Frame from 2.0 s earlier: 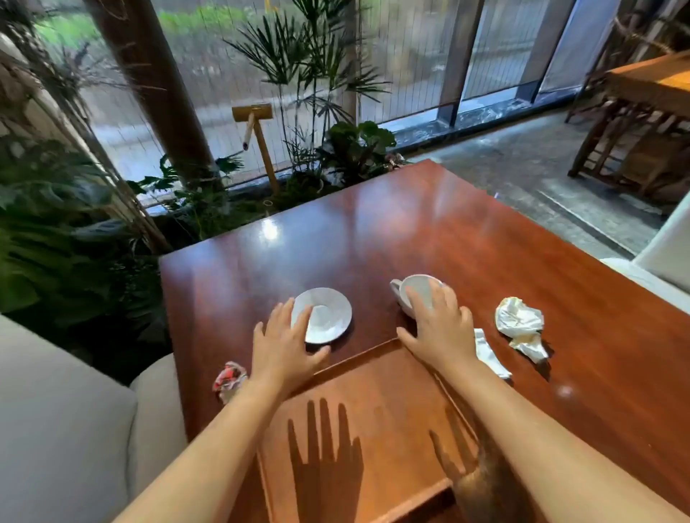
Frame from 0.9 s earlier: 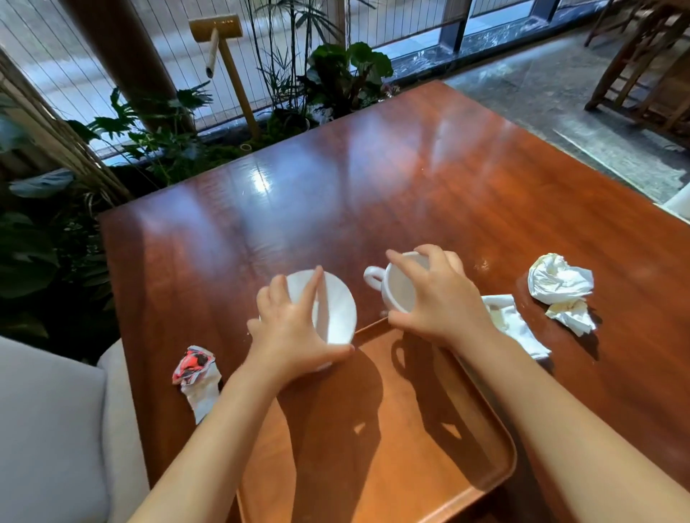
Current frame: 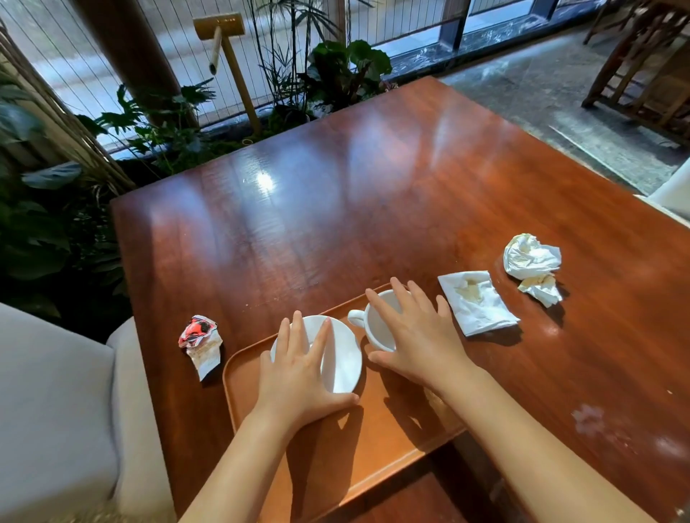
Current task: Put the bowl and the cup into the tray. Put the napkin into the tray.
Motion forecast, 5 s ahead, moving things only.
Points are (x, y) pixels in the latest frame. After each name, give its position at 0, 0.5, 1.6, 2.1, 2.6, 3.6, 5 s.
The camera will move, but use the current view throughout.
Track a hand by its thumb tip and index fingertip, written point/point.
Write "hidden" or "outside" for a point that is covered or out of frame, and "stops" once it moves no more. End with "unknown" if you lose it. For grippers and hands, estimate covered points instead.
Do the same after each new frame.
folded stained napkin: (477, 302) (477, 302) (488, 304) (416, 420) (367, 431) stops
crumpled white napkin: (533, 265) (533, 265) (524, 269) (471, 356) (426, 375) (433, 384) (433, 384)
red and black wrapper: (197, 332) (197, 332) (197, 332) (197, 332) (197, 332) (200, 327) (277, 420)
small white paper scrap: (206, 358) (206, 358) (206, 358) (206, 358) (206, 358) (208, 358) (293, 464)
left hand: (360, 388)/(327, 314) (435, 373)/(428, 331) (498, 318)/(502, 311) (420, 464)/(426, 448) (390, 494)/(384, 443) (190, 347)/(200, 320) (265, 449)/(278, 429)
right hand: (365, 344)/(367, 282) (449, 308)/(445, 289) (530, 287)/(517, 261) (468, 385)/(463, 347) (423, 409)/(417, 379) (219, 391)/(219, 361) (294, 511)/(298, 466)

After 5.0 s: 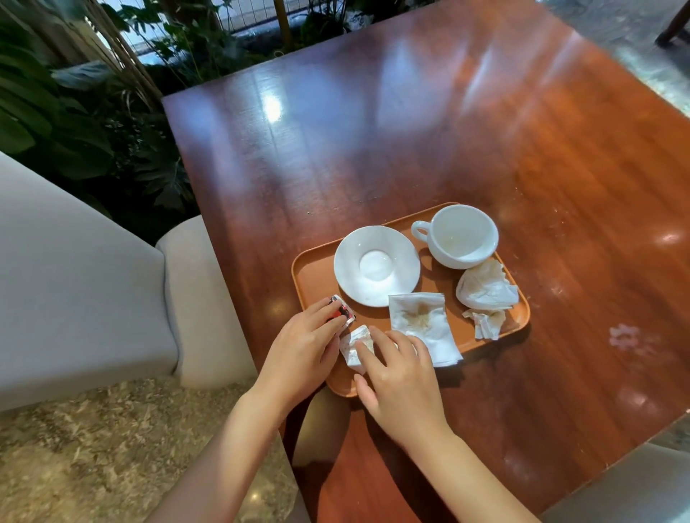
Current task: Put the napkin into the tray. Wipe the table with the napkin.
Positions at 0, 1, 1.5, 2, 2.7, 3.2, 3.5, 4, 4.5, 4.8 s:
folded stained napkin: (424, 327) (412, 324) (439, 324) outside (630, 375) (670, 367) (688, 314) (570, 384) (555, 419) (534, 459)
left hand: (336, 331)/(345, 317) (451, 479)/(459, 429) (478, 456)/(476, 407) (498, 441)/(486, 388) stops
right hand: (361, 379)/(364, 347) (416, 351)/(410, 328) (455, 341)/(448, 334) outside (626, 397)/(610, 361) (679, 388)/(660, 353) (674, 322)/(687, 296) (575, 419)/(553, 374) (572, 458)/(545, 417) (561, 496)/(532, 464)

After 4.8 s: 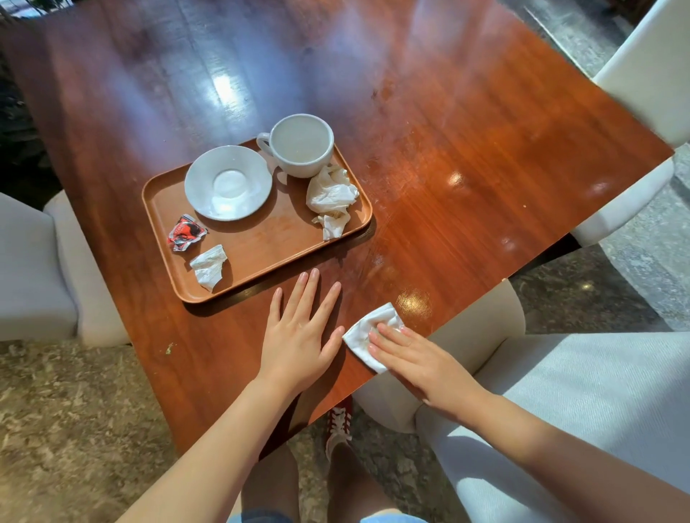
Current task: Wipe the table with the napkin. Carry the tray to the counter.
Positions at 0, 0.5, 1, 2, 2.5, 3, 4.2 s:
white saucer: (227, 183) (227, 183) (227, 183) (227, 183) (227, 183) (223, 188) outside
white cup: (301, 145) (301, 145) (301, 145) (301, 145) (301, 145) (298, 152) outside
orange-brown tray: (253, 217) (253, 217) (253, 217) (253, 217) (262, 213) (257, 222) outside
folded stained napkin: (374, 335) (348, 330) (283, 210) (289, 225) (289, 225) (282, 237) outside
crumpled white napkin: (332, 197) (332, 197) (332, 197) (332, 197) (332, 197) (328, 212) outside
red and black wrapper: (187, 233) (187, 233) (187, 233) (187, 233) (187, 233) (175, 233) outside
small white paper scrap: (209, 266) (209, 266) (209, 266) (209, 266) (209, 266) (196, 276) outside
left hand: (339, 323)/(334, 281) (303, 345)/(301, 301) (299, 349)/(296, 304) (170, 253)/(161, 221) (167, 236)/(149, 219) (154, 250)/(150, 238) outside
right hand: (392, 360)/(371, 339) (362, 341)/(347, 310) (284, 238)/(278, 217) (352, 170)/(357, 152) (348, 171)/(350, 171) (350, 185)/(341, 180) (12, 401)/outside

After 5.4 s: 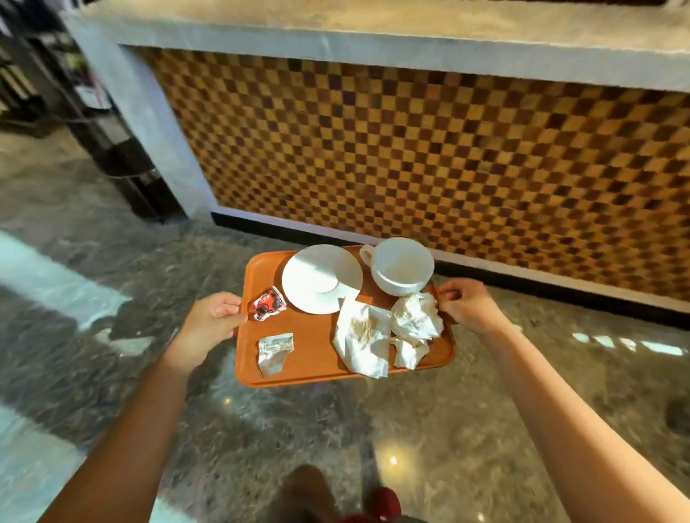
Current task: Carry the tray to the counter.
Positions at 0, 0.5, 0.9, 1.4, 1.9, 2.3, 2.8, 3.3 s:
white saucer: (322, 278) (244, 198) (228, 141) (213, 66) (205, 18) (222, 7) (234, 3) (238, 5)
white cup: (401, 266) (297, 177) (270, 119) (247, 43) outside outside outside outside
orange-brown tray: (343, 315) (262, 228) (241, 166) (223, 87) (211, 39) (226, 24) (237, 17) (240, 18)
folded stained napkin: (362, 338) (278, 242) (253, 179) (234, 97) (220, 47) (235, 34) (244, 28) (247, 26)
crumpled white napkin: (416, 325) (315, 225) (285, 164) (261, 83) (246, 35) (260, 25) (268, 23) (267, 19)
red and black wrapper: (266, 304) (203, 224) (191, 162) (181, 83) (175, 29) (194, 16) (208, 11) (213, 9)
small white paper scrap: (275, 354) (208, 260) (192, 194) (181, 109) (171, 54) (189, 39) (205, 31) (209, 29)
left hand: (245, 319)/(248, 309) (179, 225)/(182, 215) (169, 157)/(173, 150) (164, 77)/(168, 73) (157, 23)/(160, 17) (180, 13)/(183, 10) (195, 7)/(197, 4) (201, 7)/(203, 6)
right hand: (432, 304)/(429, 300) (341, 209)/(328, 208) (309, 151)/(300, 149) (275, 73)/(271, 71) (257, 25)/(255, 22) (268, 13)/(264, 9) (276, 9)/(273, 8) (278, 11)/(274, 10)

